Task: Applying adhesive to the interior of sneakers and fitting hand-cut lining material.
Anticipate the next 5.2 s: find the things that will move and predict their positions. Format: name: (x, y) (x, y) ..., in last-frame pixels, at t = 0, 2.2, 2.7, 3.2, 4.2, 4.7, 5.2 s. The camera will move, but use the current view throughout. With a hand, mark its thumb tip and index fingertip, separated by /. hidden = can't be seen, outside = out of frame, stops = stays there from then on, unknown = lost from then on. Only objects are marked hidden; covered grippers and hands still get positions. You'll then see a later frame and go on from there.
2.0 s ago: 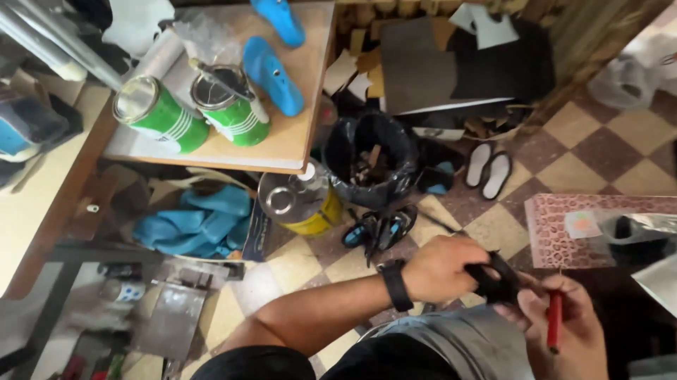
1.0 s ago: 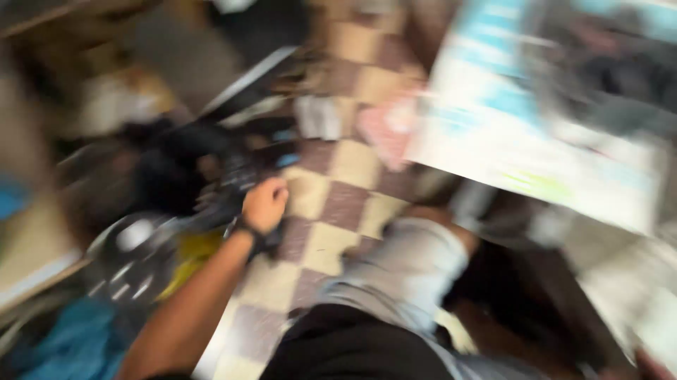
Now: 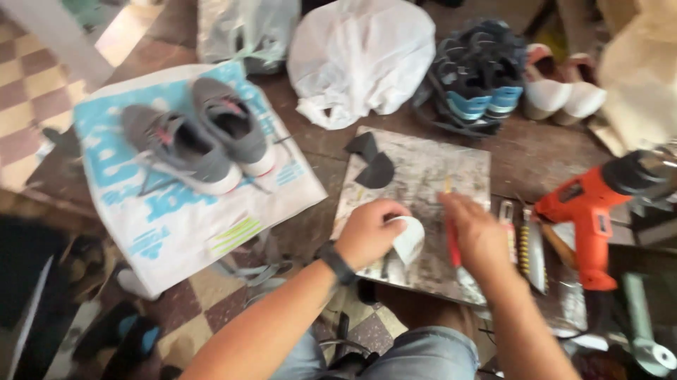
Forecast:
yellow pencil: (447, 187) hidden hidden hidden outside hidden hidden
white half-round template: (408, 239) hidden hidden hidden outside outside hidden
pink and yellow blade case: (509, 232) (509, 232) (509, 232) (504, 238) outside hidden hidden
wooden-handled awl: (559, 246) (559, 246) (559, 246) (534, 213) outside hidden hidden
left hand: (404, 223)/(408, 214) (456, 308)/(462, 276) (451, 345)/(460, 312) (502, 219)/(514, 211) outside (517, 271)/(509, 247) (512, 271)/(502, 254)
right hand: (457, 219)/(440, 196) outside (511, 250)/(522, 236) (549, 237)/(550, 232) outside outside unknown

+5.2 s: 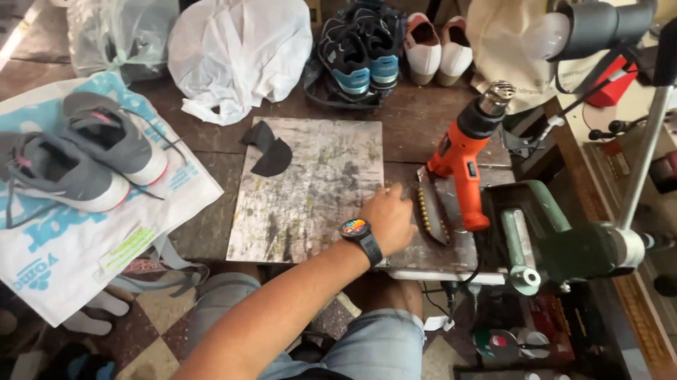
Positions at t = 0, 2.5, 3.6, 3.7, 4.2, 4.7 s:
gray sneaker with pink tongue stripe: (114, 137) (195, 164) (309, 211) (303, 224) (292, 232) (290, 233)
left hand: (412, 227)/(402, 214) (214, 245)/(203, 239) (278, 227)/(278, 214) (278, 217)/(283, 200) (281, 240)/(281, 216) (276, 240)/(277, 223)

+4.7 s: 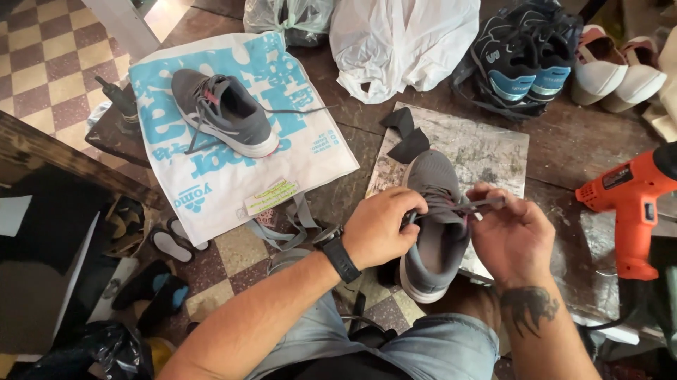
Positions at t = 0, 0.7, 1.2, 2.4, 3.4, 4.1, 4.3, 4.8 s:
gray sneaker with pink tongue stripe: (433, 225) (428, 222) (421, 240) (433, 231) (430, 218) (425, 224) (431, 228) (433, 227)
left hand: (415, 228)/(420, 212) (421, 173)/(421, 179) (456, 218)/(460, 210) (429, 183)/(429, 192) (403, 164)/(411, 168) (420, 185)/(425, 186) (412, 181)/(419, 182) (415, 201)/(414, 202)
right hand: (503, 203)/(493, 203) (445, 240)/(473, 198) (445, 235)/(469, 211) (471, 208)/(464, 195) (492, 201)/(481, 189) (459, 200)/(454, 202) (481, 203)/(473, 207) (456, 229)/(473, 208)

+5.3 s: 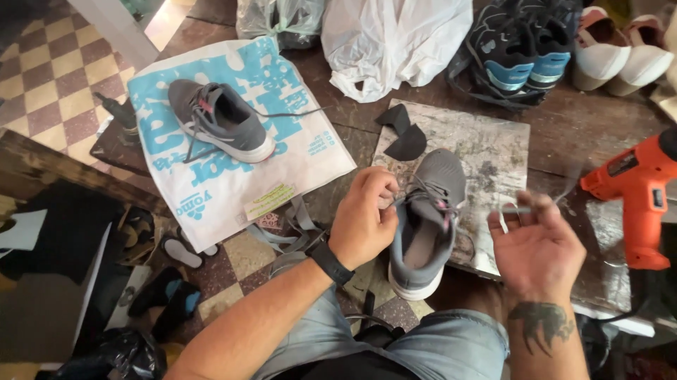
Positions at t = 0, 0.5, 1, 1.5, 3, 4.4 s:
gray sneaker with pink tongue stripe: (426, 223) (430, 237) (435, 230) (430, 227) (432, 231) (426, 224)
left hand: (383, 211)/(393, 194) (456, 229)/(456, 224) (453, 225)/(453, 224) (439, 164)/(464, 148) (420, 217)/(414, 214) (424, 204)/(432, 198)
right hand: (543, 208)/(533, 198) (449, 244)/(477, 227) (458, 245)/(478, 229) (455, 248)/(471, 226) (460, 210)/(458, 205) (450, 222)/(447, 213)

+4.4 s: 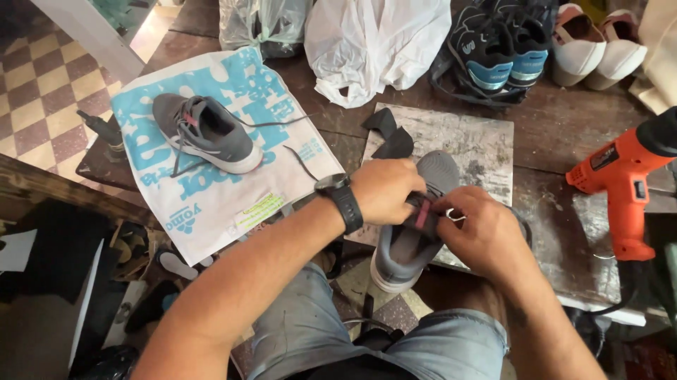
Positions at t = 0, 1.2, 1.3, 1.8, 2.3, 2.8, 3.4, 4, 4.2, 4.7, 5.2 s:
gray sneaker with pink tongue stripe: (415, 224) (414, 213) (411, 225) (415, 230) (418, 217) (417, 218) (417, 215) (392, 201) (398, 204) (414, 204) (409, 206)
left hand: (413, 204)/(420, 198) (404, 173)/(402, 167) (393, 173)/(390, 171) (407, 192)/(414, 189) (415, 190)/(430, 161) (420, 183)/(417, 185) (380, 167)/(390, 149) (369, 170)/(371, 177) (374, 177)/(375, 183) (297, 157)/(301, 163) (409, 178)/(412, 180)
right hand: (439, 221)/(436, 212) (447, 198)/(443, 204) (458, 198)/(449, 201) (439, 223)/(441, 213) (464, 190)/(462, 171) (441, 192)/(450, 188) (491, 198)/(492, 178) (513, 199)/(512, 200) (472, 206)/(492, 175) (425, 215)/(447, 181) (429, 179)/(427, 174)

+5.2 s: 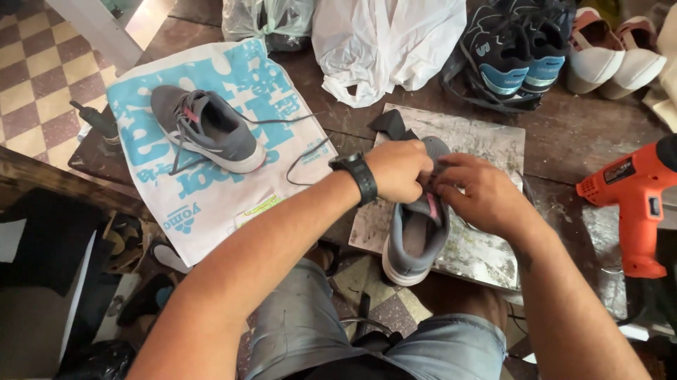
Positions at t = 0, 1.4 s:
left hand: (417, 185)/(419, 187) (398, 210)/(404, 147)
right hand: (438, 187)/(435, 181) (419, 175)/(426, 173)

